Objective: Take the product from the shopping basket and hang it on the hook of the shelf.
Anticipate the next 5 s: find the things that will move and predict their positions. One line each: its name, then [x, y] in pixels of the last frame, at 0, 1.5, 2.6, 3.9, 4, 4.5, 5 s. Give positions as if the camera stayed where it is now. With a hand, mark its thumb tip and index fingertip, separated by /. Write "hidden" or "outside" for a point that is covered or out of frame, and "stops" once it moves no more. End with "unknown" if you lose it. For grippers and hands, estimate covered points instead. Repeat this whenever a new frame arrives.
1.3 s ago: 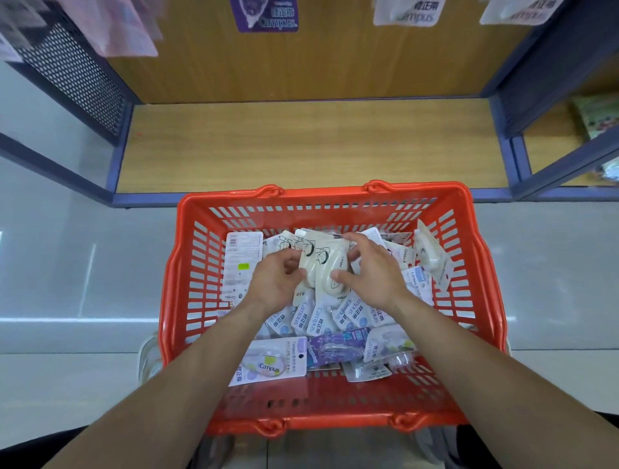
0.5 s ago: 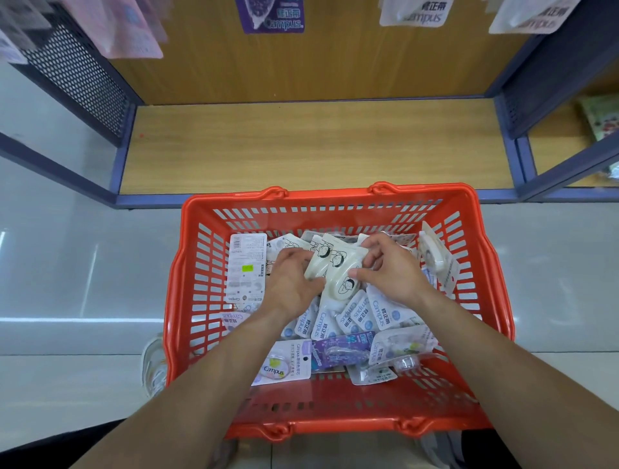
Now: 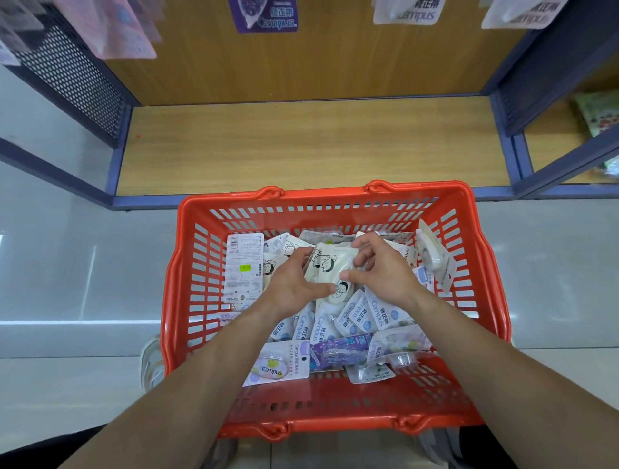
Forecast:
stack of cream cartoon correction tape packs: [331, 273] [293, 275] [241, 215] [199, 270] [201, 262] [225, 229] [192, 105]
left hand: [336, 287]/[316, 251] [305, 308]/[290, 260] [272, 240]/[231, 194] [215, 286]/[189, 252] [220, 280]/[195, 244] [252, 238]/[220, 206] [263, 115]/[202, 71]
right hand: [340, 274]/[352, 249] [369, 310]/[376, 230] [292, 236]/[276, 199] [283, 283]/[298, 246] [289, 274]/[302, 245] [377, 195]/[406, 163] [362, 183]/[374, 143]

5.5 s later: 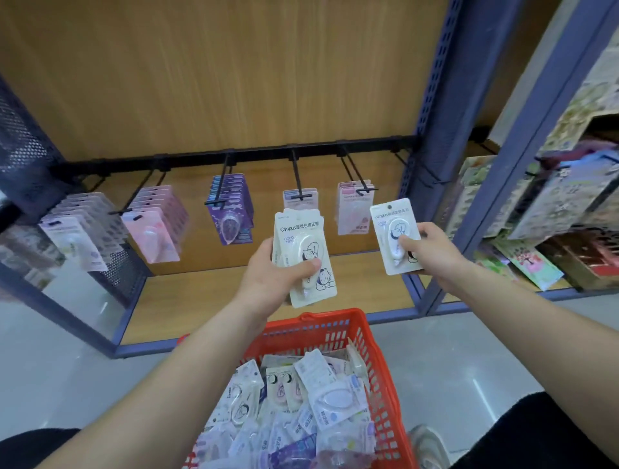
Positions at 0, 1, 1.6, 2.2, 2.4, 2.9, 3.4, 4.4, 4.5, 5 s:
stack of cream cartoon correction tape packs: [305, 256] [344, 258] [349, 255] [341, 243] [346, 241] [352, 243] [375, 237] [410, 215] stops
cream cartoon correction tape pack: [398, 236] [440, 210] [449, 195] [449, 195] [449, 195] [449, 195] hidden hidden hidden hidden
cream cartoon correction tape pack: hidden hidden hidden [397, 229] [434, 221] [429, 211] [430, 198] hidden hidden hidden
left hand: [319, 263]/[303, 243] [368, 260]/[353, 241] [372, 253]/[357, 239] [364, 240]/[359, 224] [367, 238]/[359, 224] [372, 240]/[358, 222] [402, 239]/[375, 221] [423, 216]/[418, 205] stops
right hand: [401, 239]/[394, 239] [436, 216]/[433, 212] [400, 231]/[392, 238] [397, 236]/[397, 235] [434, 225]/[435, 224] [433, 214]/[434, 212] [398, 231]/[397, 231] [467, 233]/[465, 224] stops

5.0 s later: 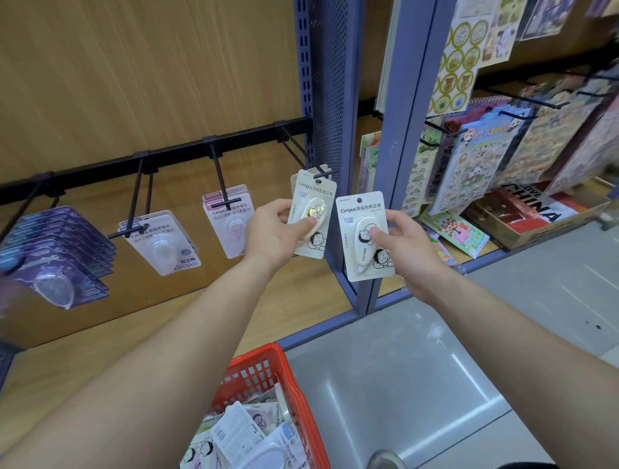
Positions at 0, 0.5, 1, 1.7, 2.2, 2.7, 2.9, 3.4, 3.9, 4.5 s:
stack of cream cartoon correction tape packs: [311, 214] [311, 186] [311, 186] [311, 186] hidden hidden hidden hidden hidden hidden
cream cartoon correction tape pack: [366, 236] [328, 220] [319, 214] [312, 205] stops
cream cartoon correction tape pack: hidden hidden hidden hidden outside outside outside outside outside [189, 465]
left hand: [312, 217]/[303, 204] [282, 235]/[270, 221] [264, 242]/[259, 227] [178, 347]/[176, 327] outside outside outside outside outside outside/[130, 468]
right hand: [372, 228]/[369, 216] [337, 213]/[336, 198] [330, 207]/[331, 192] [281, 317]/[295, 296] outside/[221, 450] outside/[165, 454] outside/[167, 459] outside/[166, 463] [164, 457]/[172, 446] [199, 465]/[210, 436]

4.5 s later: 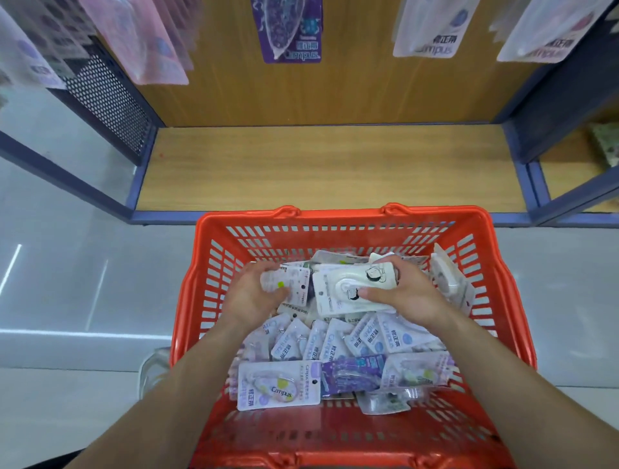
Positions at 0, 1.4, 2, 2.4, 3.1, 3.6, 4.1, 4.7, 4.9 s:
cream cartoon correction tape pack: [354, 288] [374, 233] [439, 190] outside outside outside outside stops
blue and white correction tape pack: hidden [367, 323] [306, 168] [579, 94] outside outside [616, 20] outside outside
green and white correction tape pack: [287, 284] [280, 247] [220, 100] outside outside outside outside [361, 31] [381, 37]
left hand: [287, 288]/[277, 266] [273, 183]/[319, 193] [350, 169]/[324, 104] [503, 119]/[496, 54] outside outside [570, 62]/[498, 19] [355, 69]/[343, 30] [369, 79]/[360, 37]
right hand: [357, 292]/[367, 272] [392, 246]/[383, 237] [410, 231]/[430, 189] outside outside outside outside/[564, 50] outside outside

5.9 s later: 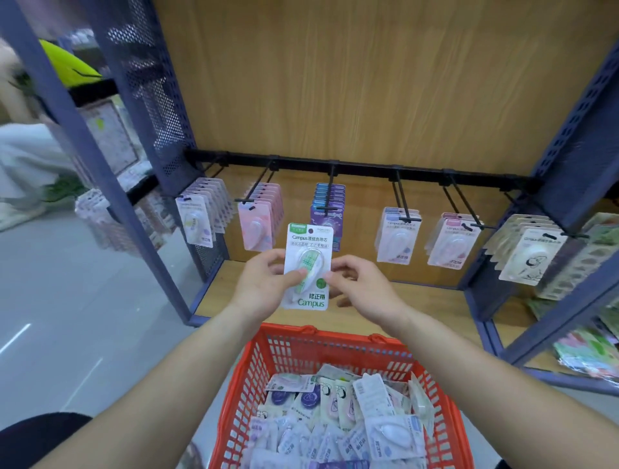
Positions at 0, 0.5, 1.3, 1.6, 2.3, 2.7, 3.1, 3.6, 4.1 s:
green and white correction tape pack: [308, 267] [259, 201] outside outside outside hidden hidden hidden hidden
stack of blue and white correction tape packs: hidden hidden hidden hidden hidden hidden [317, 426] [317, 426] [328, 417]
left hand: [303, 273]/[303, 261] [249, 211]/[243, 185] [82, 114]/[69, 89] [64, 124]/[53, 99] [171, 198]/[166, 177] [265, 367]/[263, 342] [299, 436]/[289, 407] [326, 454]/[314, 434] [318, 428]/[309, 410]
right hand: [325, 273]/[324, 271] [278, 206]/[277, 201] outside outside [231, 176]/[248, 163] [313, 359]/[324, 340] [338, 426]/[346, 408] [352, 427]/[349, 417] [351, 413]/[347, 404]

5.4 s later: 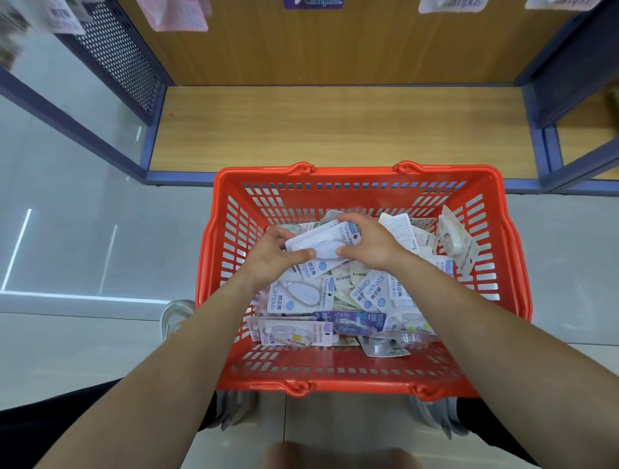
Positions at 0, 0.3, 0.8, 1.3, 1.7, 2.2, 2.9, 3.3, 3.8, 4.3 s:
stack of blue and white correction tape packs: [322, 248] [322, 248] [287, 234] [293, 229] [316, 266] [312, 241] [215, 238] [136, 273] hidden hidden
blue and white correction tape pack: [301, 294] [301, 294] [301, 298] [334, 248] [343, 239] [311, 232] [231, 228] [185, 241] [269, 204] [270, 180]
blue and white correction tape pack: hidden hidden hidden [295, 296] [295, 296] [295, 296] [280, 290] [307, 264] hidden [442, 167]
left hand: [312, 255]/[294, 241] [328, 260]/[310, 245] [287, 240]/[271, 226] [290, 232]/[276, 219] [321, 257]/[312, 235] [303, 237]/[292, 230] [238, 232]/[207, 204] [199, 242]/[169, 208] [312, 216]/[253, 161] [300, 185]/[256, 149]
right hand: [336, 250]/[337, 215] [331, 254]/[340, 212] [309, 298]/[309, 268] [343, 257]/[338, 251] [352, 241]/[367, 218] [330, 220]/[353, 191] [282, 289]/[299, 269] [313, 244]/[314, 235] [432, 257]/[396, 216] [400, 113]/[431, 97]

